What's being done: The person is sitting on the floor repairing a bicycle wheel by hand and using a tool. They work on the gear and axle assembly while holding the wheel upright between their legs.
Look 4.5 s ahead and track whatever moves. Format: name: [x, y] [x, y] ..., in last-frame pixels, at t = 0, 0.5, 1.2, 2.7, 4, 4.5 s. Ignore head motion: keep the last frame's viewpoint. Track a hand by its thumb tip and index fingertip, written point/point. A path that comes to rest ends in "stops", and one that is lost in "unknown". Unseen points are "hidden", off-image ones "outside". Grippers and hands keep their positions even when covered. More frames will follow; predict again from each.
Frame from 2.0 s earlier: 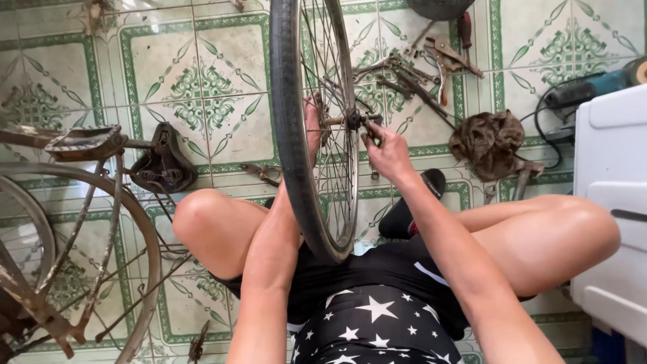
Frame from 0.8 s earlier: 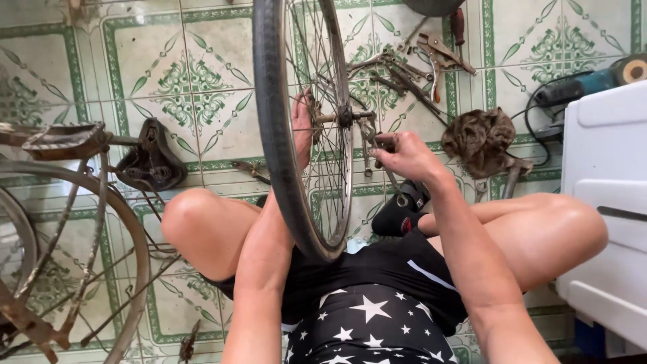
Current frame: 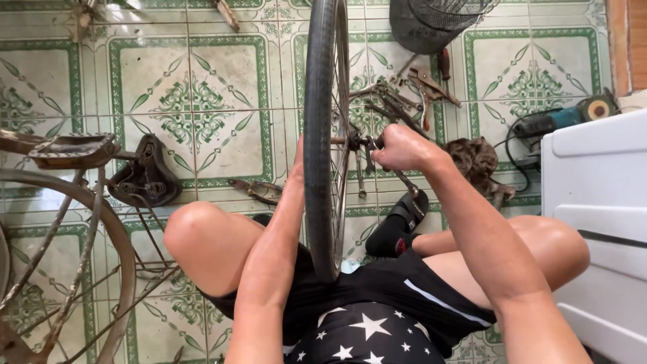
bicycle wheel: [327, 136] [324, 135] [316, 136] [330, 137] [296, 138] [277, 140]
metal combination wrench: [395, 169] [362, 155] [364, 141] [397, 156] [352, 163] [341, 163]
left hand: [319, 125]/[328, 128] [320, 120]/[328, 127] [311, 123]/[311, 112] [331, 123]/[328, 104] [295, 127]/[301, 121] [283, 125]/[295, 126]
right hand: [377, 154]/[392, 157] [360, 161]/[367, 150] [360, 143]/[358, 134] [378, 149]/[383, 152] [347, 168]/[348, 156] [335, 164]/[334, 149]

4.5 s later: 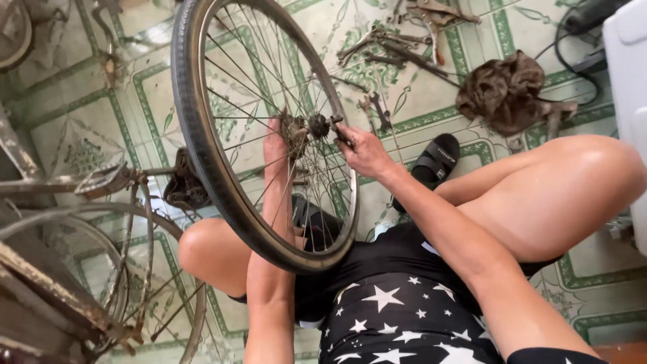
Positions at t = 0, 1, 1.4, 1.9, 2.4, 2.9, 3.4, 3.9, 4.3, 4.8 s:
bicycle wheel: [275, 131] [270, 134] [270, 133] [275, 133] [279, 136] [288, 132] [300, 125] stops
metal combination wrench: [343, 134] [360, 115] [350, 126] [340, 122] [341, 128] [369, 94] [367, 127] [355, 125] [356, 115] [352, 107]
left hand: [275, 115]/[289, 112] [272, 117]/[284, 108] [272, 118]/[283, 108] [278, 118]/[287, 109] [280, 118]/[291, 111] [284, 109]/[296, 105] [288, 104]/[295, 100] [288, 102]/[298, 110] [294, 107]/[294, 96] [292, 102]/[297, 99]
right hand: [337, 138]/[332, 123] [355, 123]/[352, 108] [348, 134]/[342, 124] [339, 129]/[328, 112] [345, 135]/[330, 115] [365, 108]/[370, 101] [366, 136]/[367, 121] [347, 132]/[356, 120] [352, 119]/[350, 111] [345, 106]/[339, 99]

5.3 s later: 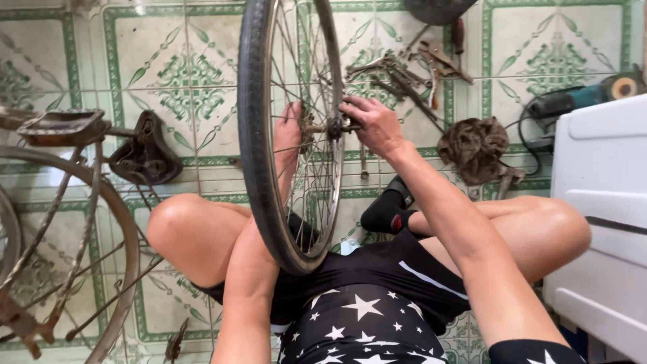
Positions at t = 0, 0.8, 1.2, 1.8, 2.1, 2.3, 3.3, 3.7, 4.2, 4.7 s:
bicycle wheel: [297, 128] [297, 127] [302, 125] [298, 125] [297, 129] [291, 125] [292, 130] [300, 127] [315, 125] [318, 127]
metal combination wrench: [351, 115] [377, 163] [369, 156] [356, 134] [353, 145] [349, 124] [376, 178] [382, 158] [388, 149] [390, 148]
left hand: [292, 104]/[302, 100] [292, 103]/[300, 99] [299, 100]/[308, 103] [293, 102]/[298, 96] [294, 106]/[301, 101] [289, 104]/[302, 105] [288, 106]/[298, 101] [296, 104]/[298, 97] [309, 111]/[315, 110] [311, 113]/[315, 118]
right hand: [355, 122]/[342, 106] [365, 151]/[367, 141] [359, 145]/[363, 150] [347, 138]/[347, 129] [347, 147]/[347, 136] [351, 128]/[345, 116] [368, 165]/[367, 154] [367, 145]/[368, 135] [369, 138]/[372, 136] [370, 138]/[375, 137]

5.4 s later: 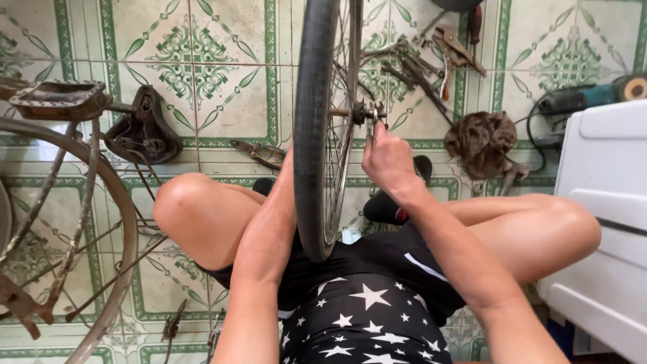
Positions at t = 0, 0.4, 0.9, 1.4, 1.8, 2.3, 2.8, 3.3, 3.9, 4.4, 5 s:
bicycle wheel: [328, 113] [304, 118] [288, 114] [291, 116] [285, 118] [286, 120] [285, 117] [292, 119] [305, 116] [314, 115] [316, 116]
metal combination wrench: [371, 131] [363, 144] [352, 137] [357, 121] [355, 105] [356, 123] [354, 135] [358, 131] [374, 145] [372, 139] [392, 131]
left hand: [326, 110]/[337, 115] [308, 107]/[311, 92] [293, 100]/[308, 107] [295, 105]/[307, 102] [293, 105]/[304, 99] [293, 107]/[304, 102] [293, 103]/[303, 98] [297, 104]/[307, 101] [302, 99]/[309, 89] [311, 96]/[313, 87] [311, 101]/[315, 91]
right hand: [367, 142]/[376, 128] [355, 144]/[360, 128] [354, 143]/[349, 133] [358, 130]/[351, 113] [357, 123]/[349, 109] [358, 133]/[349, 120] [349, 141]/[347, 128] [356, 137]/[350, 118] [363, 146]/[366, 138] [365, 144]/[368, 132] [383, 106]/[380, 104]

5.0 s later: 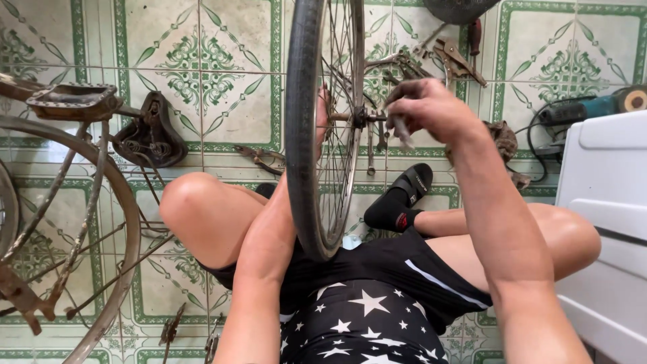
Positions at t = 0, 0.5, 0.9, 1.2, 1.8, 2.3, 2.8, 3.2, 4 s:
bicycle wheel: [326, 117] [297, 115] [287, 116] [286, 118] [292, 121] [300, 116] [296, 120] [299, 121] [305, 122]
metal combination wrench: [400, 129] [386, 143] [374, 141] [372, 140] [362, 171] [356, 174] [371, 157] [383, 135] [368, 130]
left hand: [321, 102]/[325, 93] [305, 96]/[317, 103] [293, 100]/[307, 105] [291, 101]/[307, 111] [297, 103]/[315, 107] [301, 103]/[315, 99] [295, 97]/[316, 99] [291, 94]/[314, 101] [293, 90]/[320, 102]
right hand: [391, 105]/[388, 103] [380, 149]/[381, 140] [369, 147]/[366, 134] [367, 145]/[363, 132] [358, 156]/[354, 152] [364, 143]/[356, 150] [368, 164]/[367, 156] [381, 138]/[379, 126] [371, 137]/[366, 124]

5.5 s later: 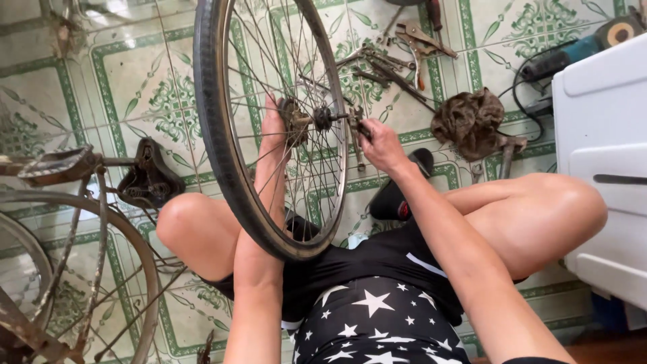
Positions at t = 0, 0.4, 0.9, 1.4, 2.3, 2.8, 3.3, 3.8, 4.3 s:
bicycle wheel: [280, 120] [276, 127] [267, 131] [264, 130] [275, 128] stops
metal combination wrench: [360, 128] [352, 115] [356, 101] [345, 111] [342, 162] [351, 143] [350, 115] [345, 90] [339, 104]
left hand: [265, 94]/[294, 99] [268, 99]/[296, 106] [273, 105]/[293, 115] [270, 112]/[286, 122] [270, 106]/[290, 114] [273, 106]/[292, 116] [276, 108]/[293, 127] stops
right hand: [361, 136]/[360, 127] [354, 121]/[348, 108] [354, 124]/[340, 111] [344, 128]/[334, 113] [334, 140]/[331, 145] [347, 149]/[343, 142] [352, 120]/[345, 106] [350, 108]/[326, 100] [346, 120]/[331, 112]

